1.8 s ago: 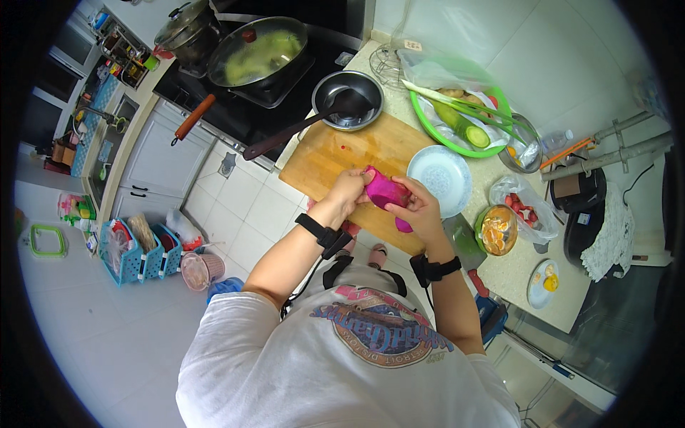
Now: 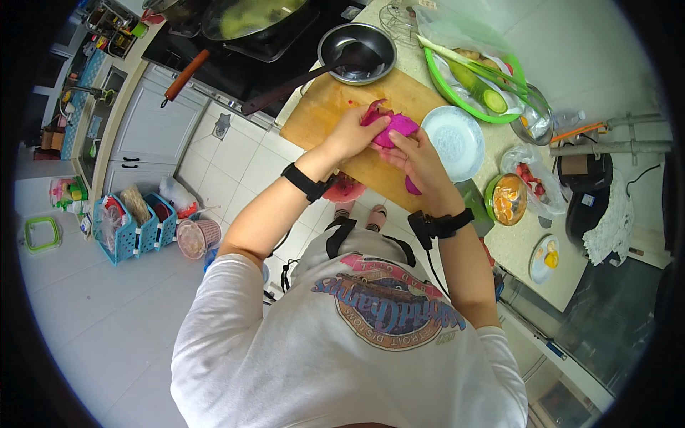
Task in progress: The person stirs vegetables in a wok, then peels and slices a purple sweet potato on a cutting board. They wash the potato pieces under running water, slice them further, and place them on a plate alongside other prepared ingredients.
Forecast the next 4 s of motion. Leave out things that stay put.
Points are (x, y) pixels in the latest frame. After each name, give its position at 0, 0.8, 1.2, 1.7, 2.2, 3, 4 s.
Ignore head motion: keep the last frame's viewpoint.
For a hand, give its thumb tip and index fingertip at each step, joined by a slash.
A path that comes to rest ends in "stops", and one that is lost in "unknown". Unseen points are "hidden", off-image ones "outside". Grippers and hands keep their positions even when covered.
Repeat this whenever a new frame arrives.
magenta dragon fruit half: (397, 131) (408, 144) (409, 153) (413, 149) (411, 147) (462, 180) (454, 202)
pink dragon fruit peel: (376, 114) (385, 127) (381, 142) (378, 135) (374, 134) (335, 184) hidden
left hand: (390, 122)/(390, 116) (389, 144)/(396, 130) (387, 142)/(392, 138) (379, 122)/(386, 123) (377, 123)/(381, 117) (328, 183)/(328, 182) (409, 139)/(407, 141)
right hand: (396, 132)/(394, 125) (401, 145)/(409, 129) (406, 154)/(402, 140) (409, 161)/(411, 131) (417, 158)/(412, 128) (458, 187)/(465, 165) (436, 207)/(458, 194)

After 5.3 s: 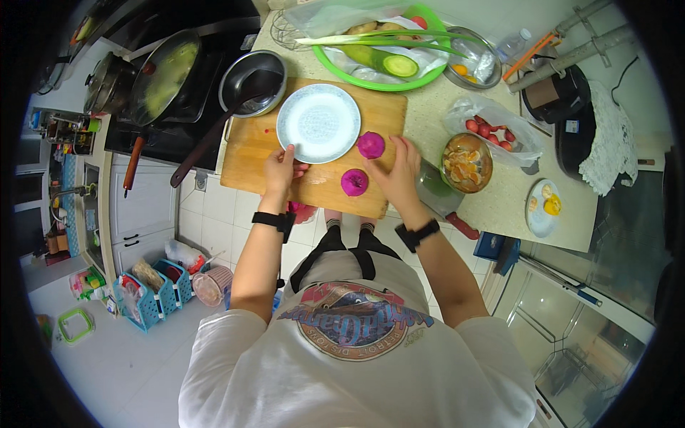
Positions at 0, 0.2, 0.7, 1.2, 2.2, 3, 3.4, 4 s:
cleaver with red handle: (438, 192) (438, 192) (430, 199) (219, 253) (81, 252) (80, 225) stops
metal faucet handle: hidden hidden hidden hidden (59, 226) (81, 188) stops
left hand: (291, 146)/(292, 148) (276, 160)/(268, 154) (246, 209)/(238, 197) (221, 293)/(217, 275) (91, 254)/(94, 249) (90, 236)/(89, 226) stops
right hand: (371, 167)/(394, 140) (437, 221)/(448, 197) (453, 249)/(456, 239) (295, 275)/(286, 272) (91, 241)/(84, 228) (89, 185)/(87, 179) (91, 187)/(88, 185) (96, 207)/(90, 217)

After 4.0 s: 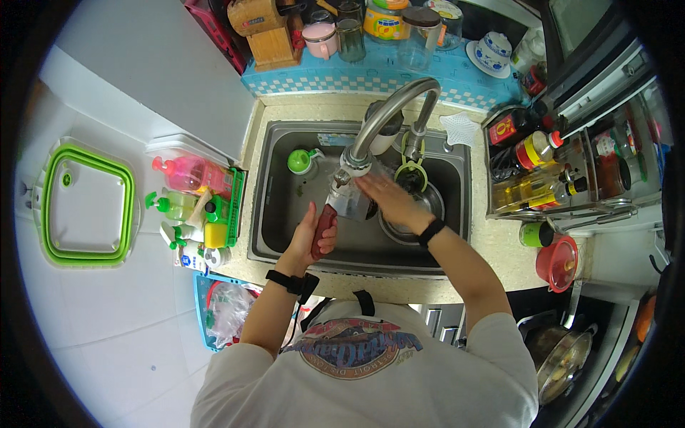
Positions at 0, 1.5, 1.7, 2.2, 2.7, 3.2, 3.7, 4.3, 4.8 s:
cleaver with red handle: (351, 195) (356, 199) (358, 200) (357, 195) (360, 191) (362, 189) (367, 183) (365, 196) (359, 195)
left hand: (312, 200)/(334, 222) (344, 209)/(344, 219) (346, 210)/(345, 219) (346, 211)/(345, 217) (342, 208)/(343, 214) (341, 204)/(344, 211) (352, 200)/(335, 206) (338, 219)/(322, 226) (333, 214)/(316, 224)
right hand: (381, 203)/(357, 181) (415, 158)/(423, 159) (417, 148)/(424, 150) (417, 150)/(419, 146) (416, 153)/(418, 149) (415, 154)/(417, 146) (420, 192)/(432, 172) (379, 209)/(369, 182) (375, 201)/(368, 170)

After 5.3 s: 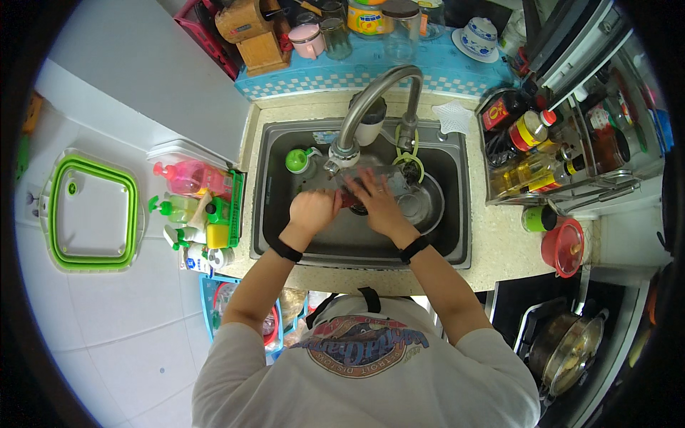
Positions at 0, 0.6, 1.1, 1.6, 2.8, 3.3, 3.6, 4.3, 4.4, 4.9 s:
cleaver with red handle: (375, 182) (372, 182) (406, 176) (417, 191) (434, 204) (455, 214) (421, 230) outside outside outside
left hand: (340, 194)/(328, 203) (352, 188)/(339, 196) (365, 193)/(361, 196) (348, 166)/(353, 169) (389, 133)/(399, 141) (394, 158)/(382, 142) (368, 194)/(361, 174) (400, 325)/(412, 316) (411, 386)/(421, 382) outside
right hand: (368, 205)/(351, 175) (381, 195)/(377, 168) (379, 194)/(372, 196) (417, 218)/(414, 225) (447, 235)/(438, 249) (450, 247)/(448, 256) (437, 263)/(431, 268) outside outside outside

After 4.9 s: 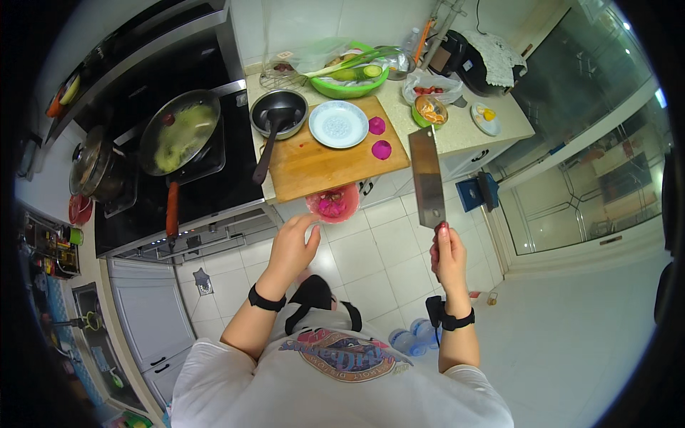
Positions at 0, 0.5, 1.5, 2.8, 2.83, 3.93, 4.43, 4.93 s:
cleaver with red handle: (427, 179) (417, 143) (388, 118) (386, 121) (386, 122) (382, 120) (378, 127) (380, 119)
left hand: (315, 228)/(317, 218) (354, 153)/(352, 148) (376, 138)/(366, 127) stops
right hand: (441, 227)/(432, 242) (438, 172)/(439, 187) (417, 135)/(420, 144) (415, 138)/(420, 147) (415, 138)/(420, 147) (412, 137)/(417, 145) (405, 144)/(410, 151) (412, 138)/(415, 145)

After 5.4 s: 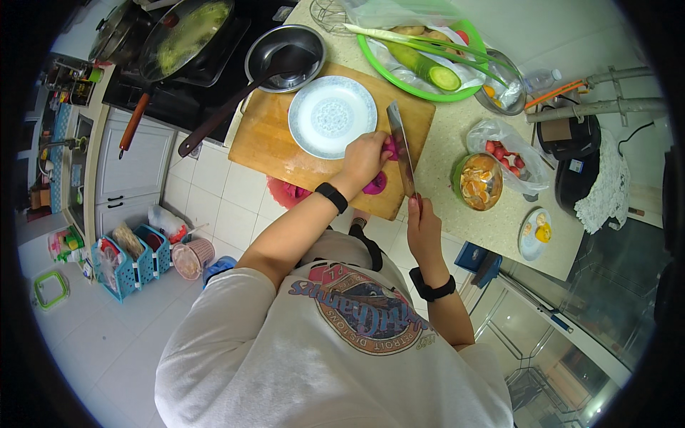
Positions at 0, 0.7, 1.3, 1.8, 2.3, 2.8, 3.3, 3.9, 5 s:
cleaver with red handle: (401, 149) (402, 150) (431, 169) (425, 165) (416, 156) (416, 153) (411, 153) (411, 151) (427, 161)
left hand: (390, 154)/(386, 144) (386, 154)/(385, 141) (386, 151)/(408, 143) (388, 158)/(390, 134) (383, 160)/(385, 134) (384, 157)/(391, 135) (389, 160)/(395, 139) (385, 160)/(388, 141) (386, 162)/(389, 135)
right hand: (413, 200)/(413, 208) (414, 200)/(413, 207) (435, 221)/(426, 227) (428, 215)/(422, 223) (419, 200)/(415, 209) (422, 203)/(419, 213) (414, 203)/(412, 212) (416, 204)/(415, 212) (434, 214)/(422, 224)

